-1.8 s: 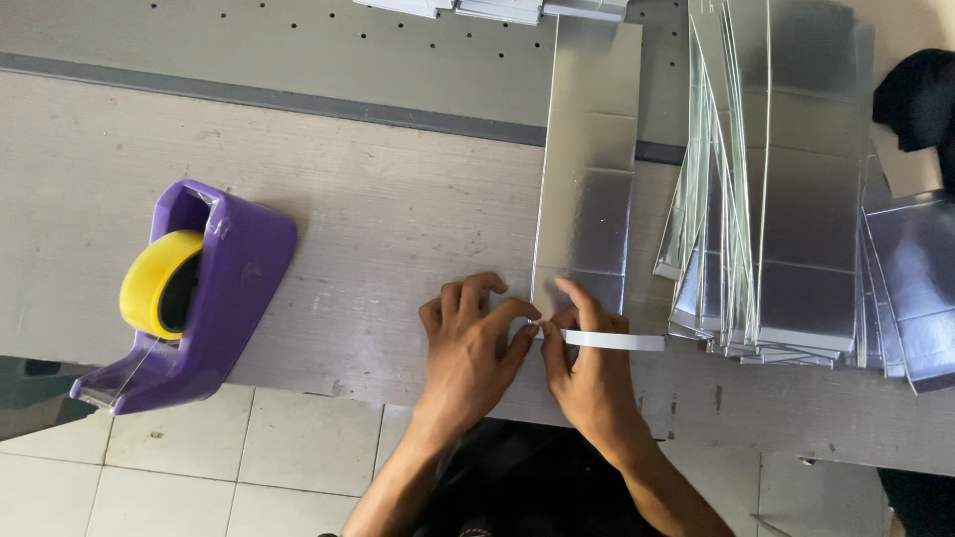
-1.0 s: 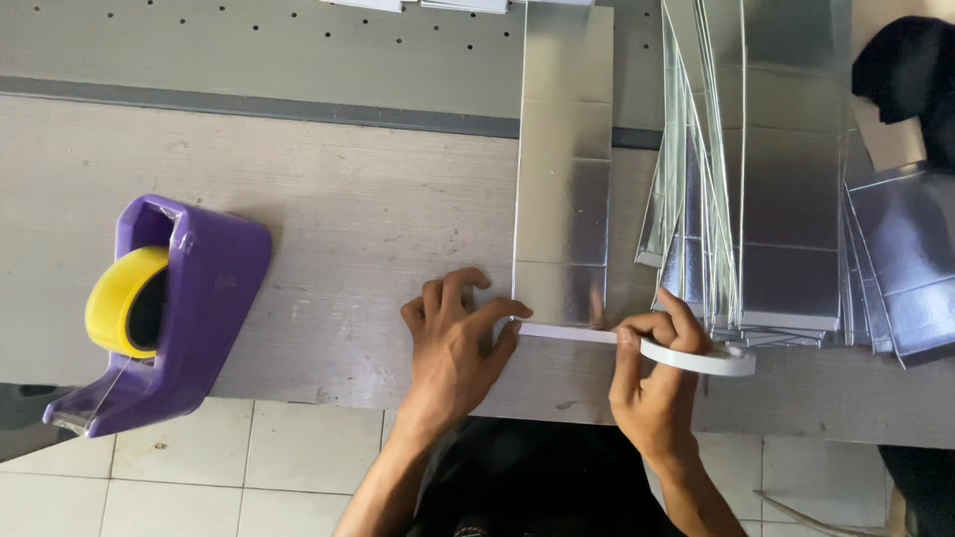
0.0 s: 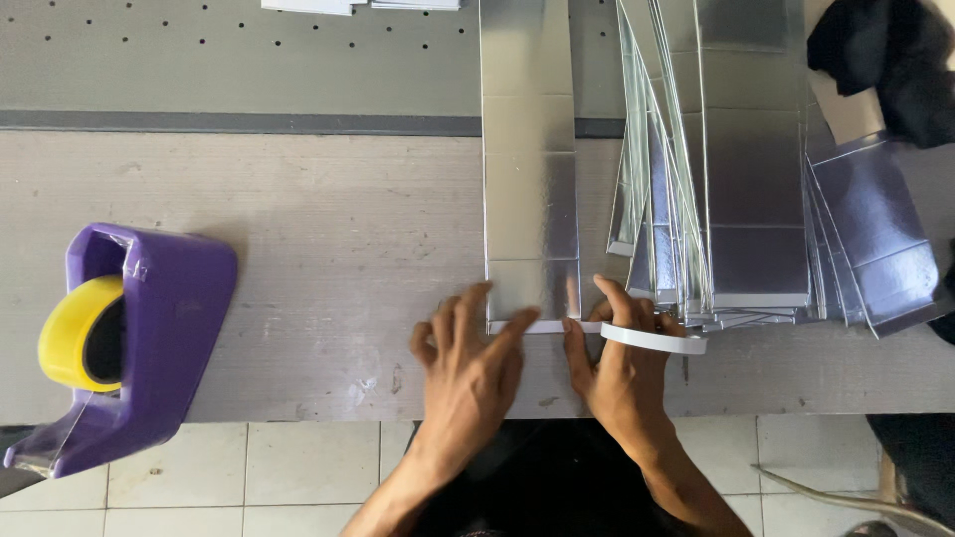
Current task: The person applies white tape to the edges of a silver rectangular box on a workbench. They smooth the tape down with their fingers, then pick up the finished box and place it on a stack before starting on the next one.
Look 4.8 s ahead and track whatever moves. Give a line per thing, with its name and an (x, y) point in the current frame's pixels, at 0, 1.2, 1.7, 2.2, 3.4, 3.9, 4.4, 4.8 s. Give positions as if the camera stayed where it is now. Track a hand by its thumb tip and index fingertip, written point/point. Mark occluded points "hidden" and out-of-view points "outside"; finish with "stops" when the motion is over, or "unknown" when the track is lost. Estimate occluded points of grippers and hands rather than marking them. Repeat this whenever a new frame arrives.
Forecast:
white tape roll: (654, 339) (664, 324) (667, 360) (756, 399) (707, 381) (925, 329) (669, 351) (594, 339)
flat silver box blank: (530, 158) (523, 170) (526, 170) (527, 170) (562, 234) (740, 154) stops
flat silver box blank: hidden hidden hidden hidden (508, 284) (555, 210) (546, 184) (533, 185)
left hand: (511, 346)/(533, 316) (555, 322)/(562, 260) (566, 318)/(568, 259) (559, 350)/(566, 293) (604, 467)/(571, 428) (556, 402)/(553, 329) (536, 353)/(512, 310) (467, 367)/(504, 341)
right hand: (571, 322)/(598, 282) (594, 328)/(600, 280) (595, 346)/(604, 321) (673, 398)/(674, 385) (639, 398)/(638, 418) (816, 304)/(838, 288) (589, 353)/(603, 300) (528, 349)/(523, 312)

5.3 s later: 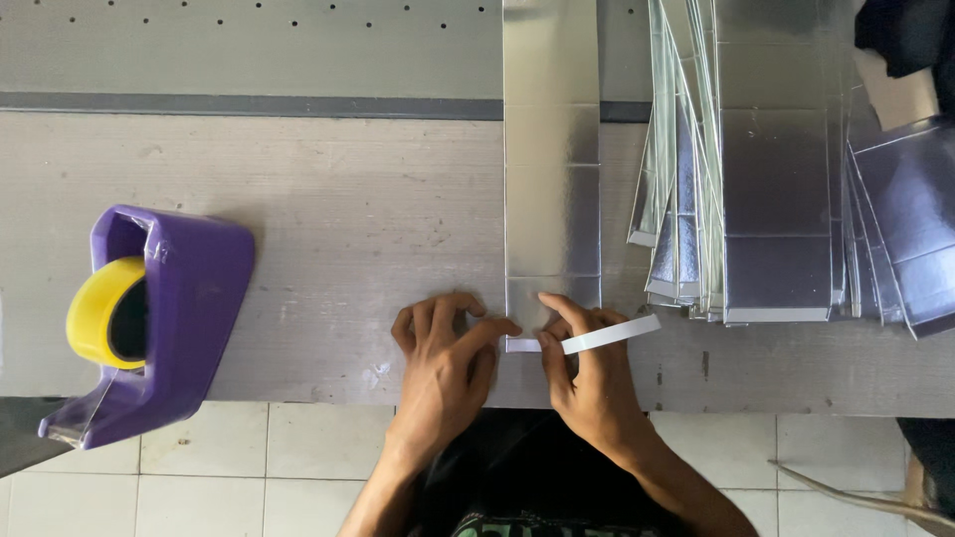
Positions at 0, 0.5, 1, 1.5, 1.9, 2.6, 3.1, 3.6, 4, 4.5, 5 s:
white tape roll: (610, 333) (609, 336) (608, 336) (656, 367) (693, 363) (686, 363) (687, 356) (685, 358) (742, 488) (701, 406) (769, 388)
flat silver box blank: (552, 170) (548, 172) (550, 174) (546, 176) (553, 176) (554, 178) (555, 174) (560, 176) (556, 176) (577, 256) (606, 205)
left hand: (487, 346)/(516, 329) (487, 343)/(515, 328) (514, 340)/(516, 327) (511, 340)/(513, 329) (513, 340)/(516, 329) (516, 344)/(518, 327) (496, 378)/(495, 343) (592, 326)/(606, 271) (593, 335)/(610, 274) (553, 430)/(626, 390) (652, 415)/(676, 393)
right hand: (542, 337)/(540, 302) (539, 340)/(538, 303) (538, 340)/(538, 304) (589, 351)/(621, 306) (616, 342)/(648, 298) (584, 341)/(621, 302) (588, 341)/(619, 302) (620, 341)/(614, 308) (650, 456)/(659, 472) (658, 441)/(621, 424) (675, 406)/(674, 404)

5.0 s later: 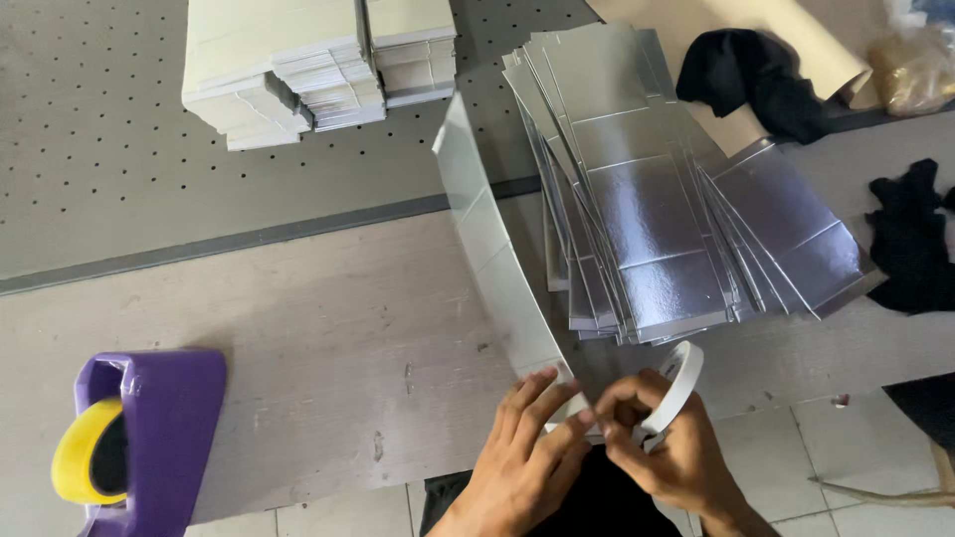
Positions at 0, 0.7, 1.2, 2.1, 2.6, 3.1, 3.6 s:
white tape roll: (671, 391) (675, 399) (689, 403) (800, 373) (578, 477) (433, 379) (367, 371)
flat silver box blank: (500, 268) (503, 327) (495, 323) (638, 175) stops
bunch of silver box blanks: (783, 227) (783, 227) (783, 227) (783, 227) (783, 227) (783, 227) (756, 219)
left hand: (585, 440)/(586, 413) (520, 456)/(558, 422) (564, 467)/(568, 445) (591, 458)/(588, 415) (561, 451)/(589, 414) (405, 371)/(405, 339) (349, 367)/(320, 342)
right hand: (602, 426)/(600, 425) (609, 423)/(624, 456) (622, 437)/(630, 450) (718, 386)/(730, 346) (564, 536)/outside (744, 259)/(802, 192) (723, 262)/(812, 174)

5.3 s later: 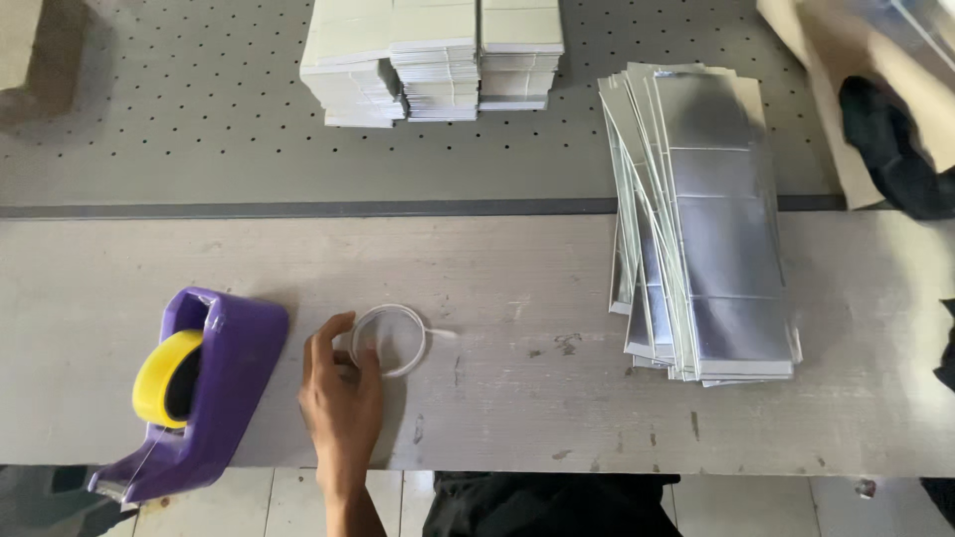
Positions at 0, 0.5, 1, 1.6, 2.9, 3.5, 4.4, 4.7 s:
white tape roll: (389, 340) (382, 336) (382, 336) (382, 336) (382, 336) (387, 338) (400, 336) (427, 328)
bunch of silver box blanks: hidden (608, 353) (608, 419) (619, 448) (556, 278) (538, 257) (531, 263) (531, 260)
left hand: (364, 346)/(353, 320) (438, 430)/(378, 322) (462, 439)/(440, 389) (463, 469)/(432, 396) (499, 179)/(500, 111) (383, 390)/(378, 370) (388, 369)/(406, 351) (430, 364)/(439, 330)

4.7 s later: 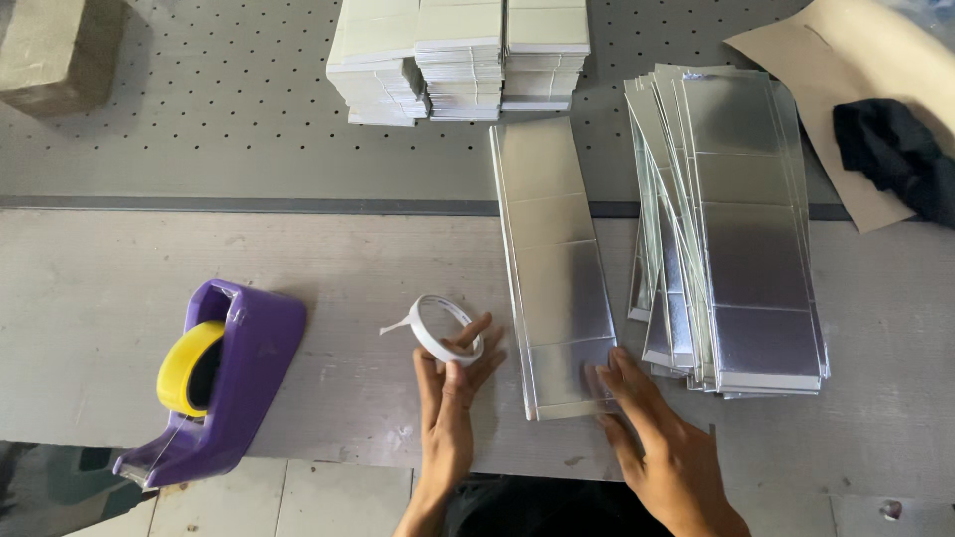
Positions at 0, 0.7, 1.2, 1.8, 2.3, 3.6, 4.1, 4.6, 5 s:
white tape roll: (446, 328) (481, 327) (499, 357) (494, 346) (618, 434) (587, 423) (649, 469) (672, 430) (638, 406)
left hand: (449, 364)/(458, 330) (493, 369)/(505, 341) (516, 403)/(524, 387) (497, 391)/(504, 371) (578, 466)/(591, 465) (570, 460)/(556, 425) (609, 516)/(614, 480) (546, 425)/(548, 427) (497, 416)/(523, 398)
right hand: (603, 422)/(609, 366) (590, 419)/(596, 367) (592, 414)/(597, 371) (563, 444)/(613, 365) (663, 433)/(632, 386) (615, 446)/(602, 401) (674, 517)/(631, 411) (601, 421)/(650, 362) (572, 399)/(586, 346)

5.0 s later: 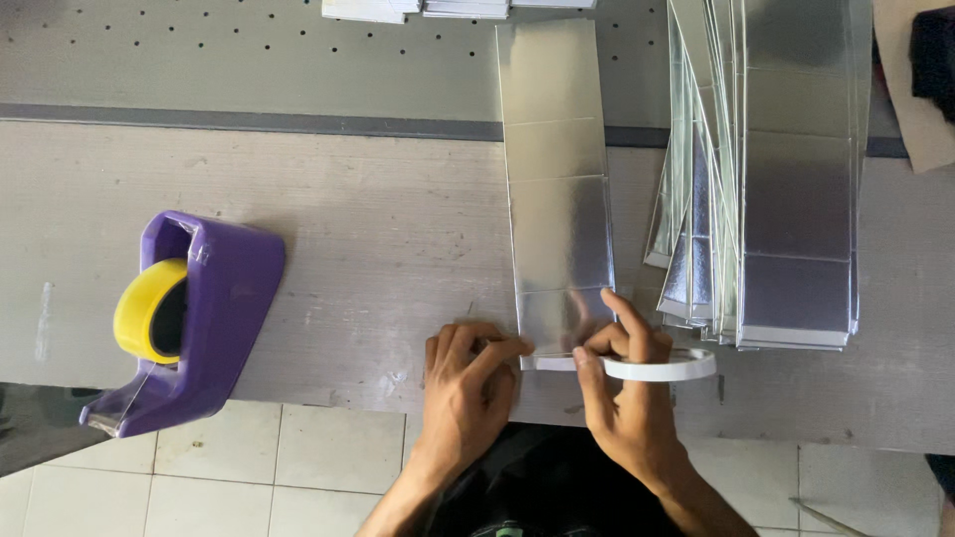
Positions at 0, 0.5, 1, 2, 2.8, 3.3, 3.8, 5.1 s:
white tape roll: (658, 365) (632, 357) (632, 357) (714, 368) (696, 384) (697, 373) (692, 373) (862, 510)
left hand: (499, 368)/(528, 350) (495, 361)/(527, 347) (512, 358)/(527, 347) (522, 359)/(532, 345) (522, 361)/(532, 344) (532, 390)/(542, 355) (555, 373)/(519, 300) (593, 354)/(609, 295)
right hand: (583, 354)/(603, 298) (556, 347)/(570, 293) (555, 347)/(579, 288) (638, 356)/(671, 309) (601, 355)/(649, 316) (597, 352)/(648, 308) (594, 360)/(638, 309) (742, 484)/(717, 487)

